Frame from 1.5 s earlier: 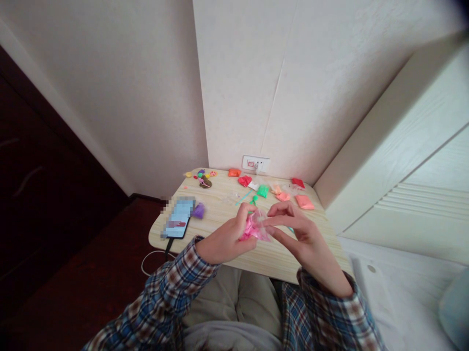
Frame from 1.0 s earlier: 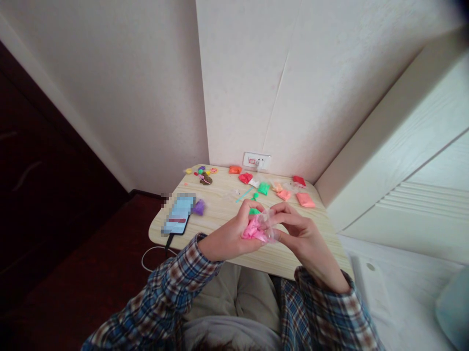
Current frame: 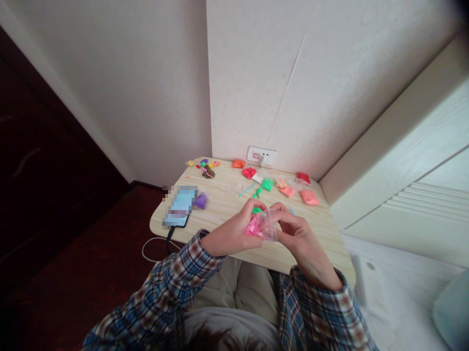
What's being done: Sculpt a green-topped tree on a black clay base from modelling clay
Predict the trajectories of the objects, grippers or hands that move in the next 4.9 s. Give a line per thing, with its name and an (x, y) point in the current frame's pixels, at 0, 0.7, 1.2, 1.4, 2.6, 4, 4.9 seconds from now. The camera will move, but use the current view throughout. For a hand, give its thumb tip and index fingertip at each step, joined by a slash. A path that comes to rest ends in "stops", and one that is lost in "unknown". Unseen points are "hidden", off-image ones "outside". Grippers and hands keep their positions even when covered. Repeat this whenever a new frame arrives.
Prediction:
bag of pink clay: (258, 226) (226, 202) (237, 200) (236, 201) (226, 199) (218, 204) (218, 204)
left hand: (260, 241)/(266, 215) (232, 207)/(230, 199) (245, 207)/(242, 198) (246, 208)/(242, 200) (237, 204)/(232, 198) (255, 232)/(255, 231) (252, 227)/(252, 230)
right hand: (261, 228)/(261, 230) (289, 212)/(285, 214) (265, 215)/(265, 217) (268, 210)/(269, 213) (260, 202)/(263, 204) (261, 230)/(259, 233) (253, 230)/(252, 231)

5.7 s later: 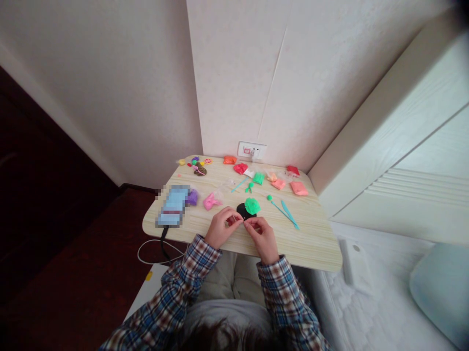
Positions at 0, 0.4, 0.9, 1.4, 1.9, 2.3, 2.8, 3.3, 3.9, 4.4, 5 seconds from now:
right hand: (245, 222)/(245, 223) (245, 222)/(245, 224) (256, 220)/(255, 219) (250, 221)/(250, 224) (248, 221)/(249, 224) (249, 220)/(249, 223) (249, 220)/(249, 221) (249, 229)/(245, 214) (247, 232)/(243, 213) (251, 231)/(246, 213) (251, 230)/(246, 219)

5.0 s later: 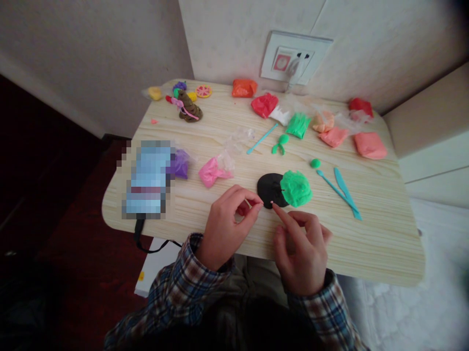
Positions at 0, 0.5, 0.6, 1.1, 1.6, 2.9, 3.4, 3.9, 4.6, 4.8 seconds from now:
left hand: (260, 204)/(263, 207) (260, 204)/(263, 208) (260, 205)/(262, 208) (260, 205)/(263, 208) (268, 213)/(268, 214) (247, 201)/(254, 203) (246, 202)/(248, 205) (245, 203)/(253, 201) (253, 202)/(257, 200) (272, 217)/(276, 215)
right hand: (281, 227)/(274, 207) (282, 227)/(274, 205) (282, 226)/(275, 206) (282, 225)/(279, 205) (275, 217)/(269, 216) (277, 218)/(274, 218) stops

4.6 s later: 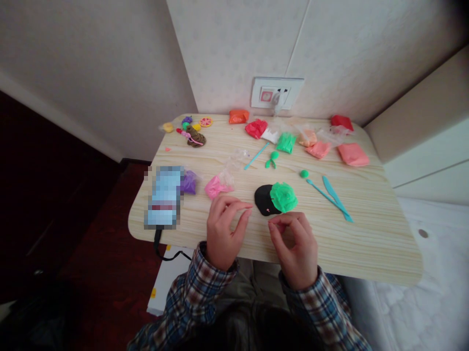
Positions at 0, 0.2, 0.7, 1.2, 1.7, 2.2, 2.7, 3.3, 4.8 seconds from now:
left hand: (250, 209)/(254, 208) (267, 222)/(271, 220) (266, 221)/(268, 221) (235, 209)/(237, 212) (227, 208)/(230, 208) (238, 212)/(242, 213) (259, 214)/(259, 217) (263, 213)/(264, 215) (258, 213)/(260, 214)
right hand: (272, 224)/(271, 226) (271, 223)/(271, 226) (274, 224)/(267, 223) (296, 222)/(286, 218) stops

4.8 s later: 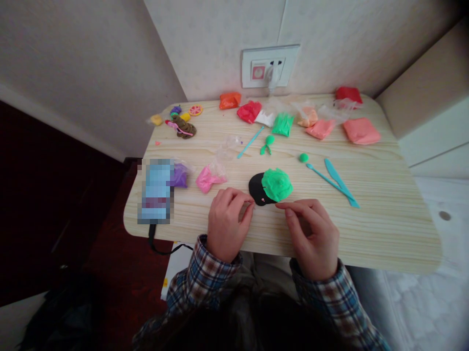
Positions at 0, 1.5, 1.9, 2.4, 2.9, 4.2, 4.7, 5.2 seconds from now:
left hand: (251, 204)/(253, 205) (254, 204)/(258, 203) (257, 202)/(259, 202) (256, 202)/(258, 202) (256, 202)/(257, 202) (230, 203)/(234, 199) (239, 203)/(240, 205) (238, 204)/(242, 206)
right hand: (288, 210)/(277, 207) (287, 210)/(276, 208) (287, 210)/(276, 207) (288, 210)/(276, 208) (286, 213)/(274, 211) (268, 192)/(268, 185) (269, 189)/(270, 179) (277, 201)/(274, 192)

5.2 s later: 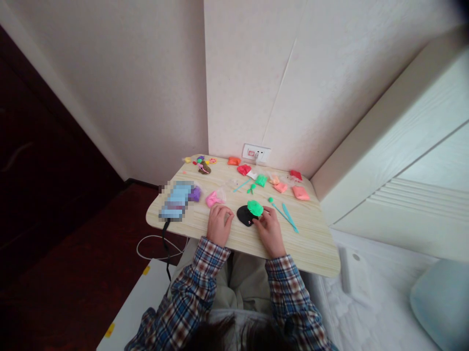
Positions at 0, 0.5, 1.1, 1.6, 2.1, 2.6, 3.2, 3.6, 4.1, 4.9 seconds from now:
left hand: (231, 215)/(234, 216) (243, 216)/(241, 217) (248, 226)/(246, 210) (250, 227)/(251, 226) (248, 228)/(251, 230) (242, 224)/(243, 225) (240, 221)/(239, 221) (241, 221)/(240, 222) (242, 223)/(243, 224) (249, 221)/(250, 223)
right hand: (254, 219)/(253, 213) (264, 222)/(259, 222) (250, 228)/(247, 228) (253, 225)/(252, 229) (251, 227)/(250, 232) (263, 221)/(261, 224) (277, 218)/(273, 220) (272, 219)/(270, 222) (254, 224)/(255, 226) (258, 222)/(257, 226)

